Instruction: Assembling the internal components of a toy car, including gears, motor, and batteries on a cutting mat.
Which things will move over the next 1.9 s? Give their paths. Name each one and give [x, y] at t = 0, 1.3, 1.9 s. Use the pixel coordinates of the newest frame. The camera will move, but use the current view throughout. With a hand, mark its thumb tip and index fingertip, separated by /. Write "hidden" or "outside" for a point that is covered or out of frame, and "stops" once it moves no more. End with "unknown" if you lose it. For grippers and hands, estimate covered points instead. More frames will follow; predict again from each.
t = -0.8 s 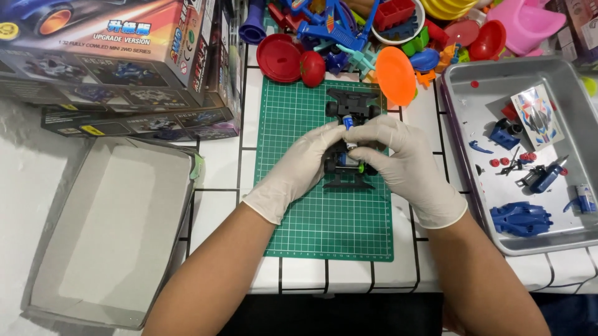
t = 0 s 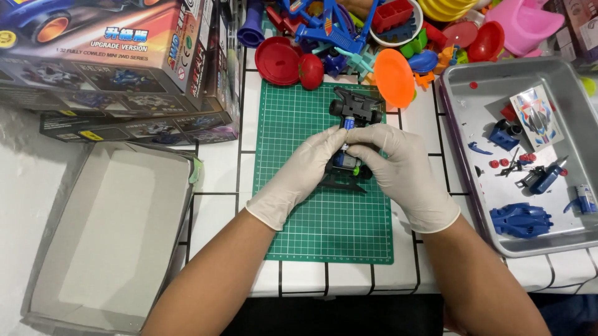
left hand: [345, 132]/[358, 126] [357, 134]/[361, 118] [360, 132]/[362, 127]
right hand: [345, 147]/[342, 136] [362, 128]/[358, 121] [366, 122]/[358, 120]

